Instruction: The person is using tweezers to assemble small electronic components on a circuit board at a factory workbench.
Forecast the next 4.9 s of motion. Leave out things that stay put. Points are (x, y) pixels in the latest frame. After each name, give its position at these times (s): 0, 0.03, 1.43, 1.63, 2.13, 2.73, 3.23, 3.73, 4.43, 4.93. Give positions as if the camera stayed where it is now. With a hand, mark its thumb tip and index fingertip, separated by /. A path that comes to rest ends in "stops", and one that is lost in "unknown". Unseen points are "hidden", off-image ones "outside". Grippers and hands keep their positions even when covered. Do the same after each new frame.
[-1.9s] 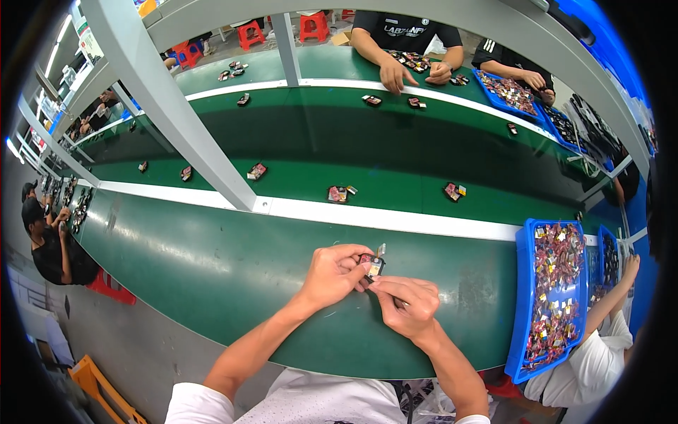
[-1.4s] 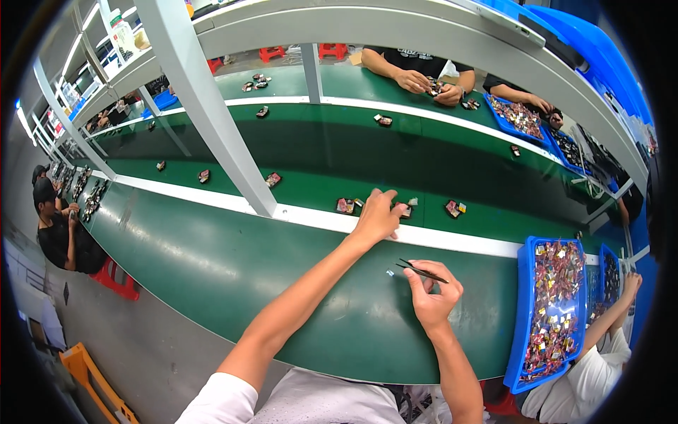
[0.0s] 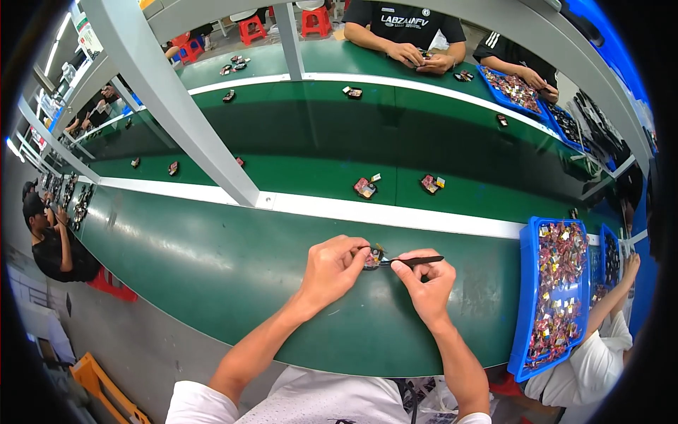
black tweezers: (415, 260) (415, 260) (425, 261) (423, 263) (419, 277) (413, 278) (409, 278) (409, 283) (398, 294) (399, 284)
left hand: (364, 250)/(365, 243) (364, 251)/(365, 243) (373, 255)/(382, 246) (373, 254)/(381, 243) (368, 255)/(378, 242) (369, 255)/(378, 245) (365, 252)/(372, 243) (366, 255)/(373, 246) stops
right hand: (396, 263)/(402, 259) (396, 263)/(401, 259) (407, 262)/(413, 257) (403, 266)/(410, 260) (396, 273)/(401, 272) (392, 274)/(399, 274) (391, 277)/(398, 272) (388, 279)/(394, 277) (382, 280)/(382, 283) (383, 277)/(384, 278)

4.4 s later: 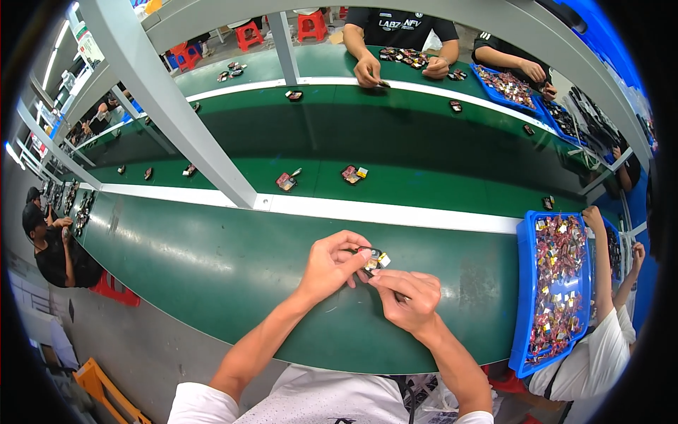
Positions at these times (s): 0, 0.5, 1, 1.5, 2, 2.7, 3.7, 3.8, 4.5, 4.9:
black tweezers: (394, 291) (394, 281) (433, 241) (417, 248) (411, 253) (405, 268) (408, 267) (406, 269) (406, 272) (406, 262)
small black circuit board module: (372, 262) (370, 261) (395, 187) (378, 176) stops
small black circuit board module: (352, 175) (352, 175) (352, 175) (332, 174) (329, 204) (341, 251) (344, 249) (344, 249) (348, 249) (354, 247)
left hand: (369, 255)/(368, 246) (369, 251)/(368, 248) (390, 178)/(390, 181) (326, 166)/(318, 161) (317, 193)/(315, 192) (356, 255)/(356, 247) stops
right hand: (378, 278)/(377, 280) (379, 275)/(379, 275) (420, 238)/(428, 234) (403, 246)/(411, 240) (396, 254)/(402, 247) (386, 270)/(393, 265) (391, 266)/(397, 262) (389, 268)/(396, 263) (388, 271)/(394, 267) (389, 266)/(394, 260)

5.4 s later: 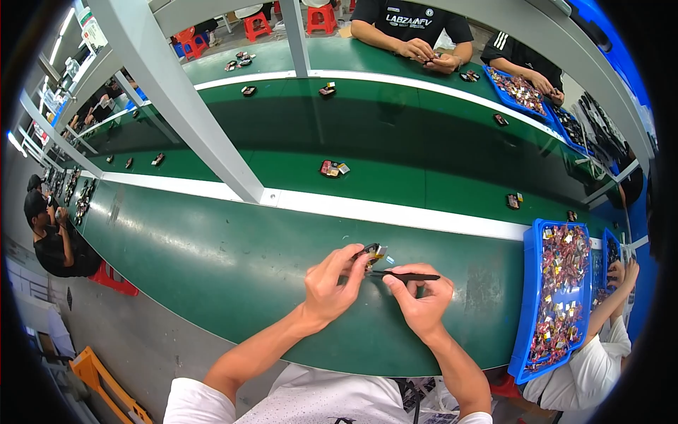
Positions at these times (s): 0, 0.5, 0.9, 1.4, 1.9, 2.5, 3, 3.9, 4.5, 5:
small black circuit board module: (372, 258) (373, 258) (372, 259) (378, 264) (379, 265) (380, 268) (381, 270) (383, 272) (382, 272) (376, 267)
left hand: (361, 256)/(359, 245) (365, 256)/(361, 245) (365, 256)/(361, 248) (368, 262)/(367, 252) (368, 264)/(367, 252) (369, 257)/(376, 256) (368, 261)/(375, 256) (371, 265)/(378, 258) (370, 264)/(377, 258) (365, 257)/(371, 253)

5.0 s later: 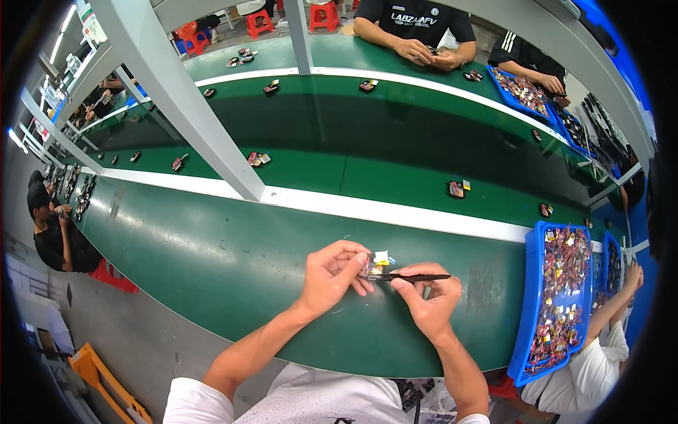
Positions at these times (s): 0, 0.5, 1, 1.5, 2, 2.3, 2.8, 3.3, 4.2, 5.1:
black tweezers: (417, 277) (406, 284) (399, 301) (399, 300) (412, 268) (409, 270) (419, 255) (431, 255) (448, 239) (414, 256)
small black circuit board module: (374, 267) (376, 269) (376, 272) (374, 272) (335, 161) (310, 167) stops
small black circuit board module: (457, 189) (457, 189) (457, 189) (457, 189) (457, 189) (445, 193) (420, 203) (336, 240) (310, 258) (362, 296)
left hand: (363, 257)/(369, 253) (366, 259)/(371, 255) (368, 262)/(372, 258) (371, 266)/(370, 257) (331, 149)/(321, 149) (411, 172)/(402, 175) (383, 178)/(376, 181) (345, 215)/(341, 213) (350, 202)/(344, 202) (321, 199)/(316, 198)
right hand: (393, 279)/(401, 272) (386, 284)/(394, 279) (387, 290)/(384, 291) (382, 288)/(381, 288) (397, 264)/(405, 260) (398, 266)/(406, 262) (405, 254)/(415, 248) (420, 251)/(426, 244) (434, 236)/(442, 229) (403, 251)/(409, 248)

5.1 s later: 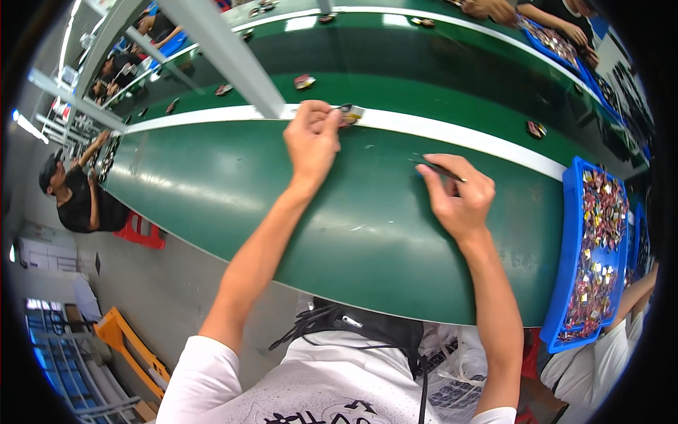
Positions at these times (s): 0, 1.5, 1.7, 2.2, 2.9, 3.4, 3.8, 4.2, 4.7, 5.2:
black tweezers: (441, 171) (459, 169) (462, 172) (453, 183) (450, 190) (449, 190) (454, 182) stops
small black circuit board module: (349, 114) (370, 110) (372, 122) (396, 132) (401, 151) (405, 154) (409, 151) stops
left hand: (338, 112)/(333, 111) (355, 121)/(350, 122) (371, 140)/(368, 135) (399, 149)/(398, 146) (399, 170)/(397, 160) (399, 174)/(398, 164) (401, 174)/(400, 164) (400, 172)/(398, 162) (400, 175)/(400, 163) (402, 174)/(407, 161)
right hand: (428, 165)/(434, 160) (442, 166)/(451, 159) (447, 168)/(451, 161) (434, 183)/(442, 176) (431, 189)/(442, 182) stops

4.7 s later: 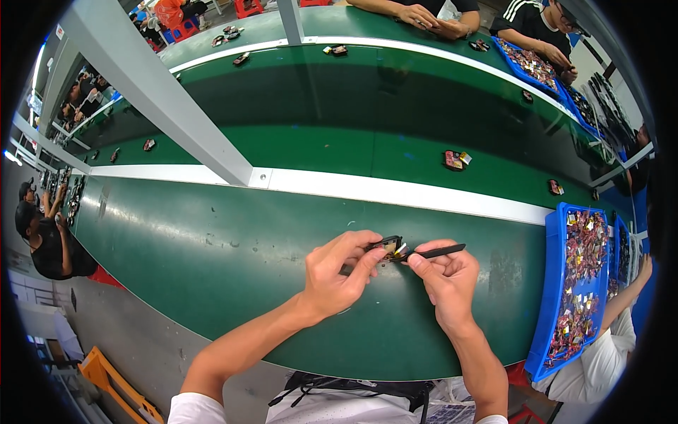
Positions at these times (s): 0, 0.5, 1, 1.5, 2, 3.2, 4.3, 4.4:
black tweezers: (432, 252) (434, 253) (435, 275) (431, 287) (425, 275) (416, 303) (410, 266) (411, 264)
small black circuit board module: (392, 249) (393, 250) (393, 259) (392, 259) (390, 256) (390, 260) (309, 134) (314, 132)
left hand: (377, 250)/(377, 237) (379, 249)/(383, 234) (380, 250)/(393, 242) (382, 250)/(392, 238) (379, 244)/(388, 237) (385, 255)/(388, 242) (305, 123)/(298, 120) (308, 121)/(300, 119)
right hand: (413, 259)/(419, 250) (413, 260)/(419, 251) (407, 271)/(417, 269) (405, 276)/(412, 276) (407, 273)/(418, 266) (404, 286)/(397, 284) (399, 261)/(407, 261) (399, 261)/(407, 261)

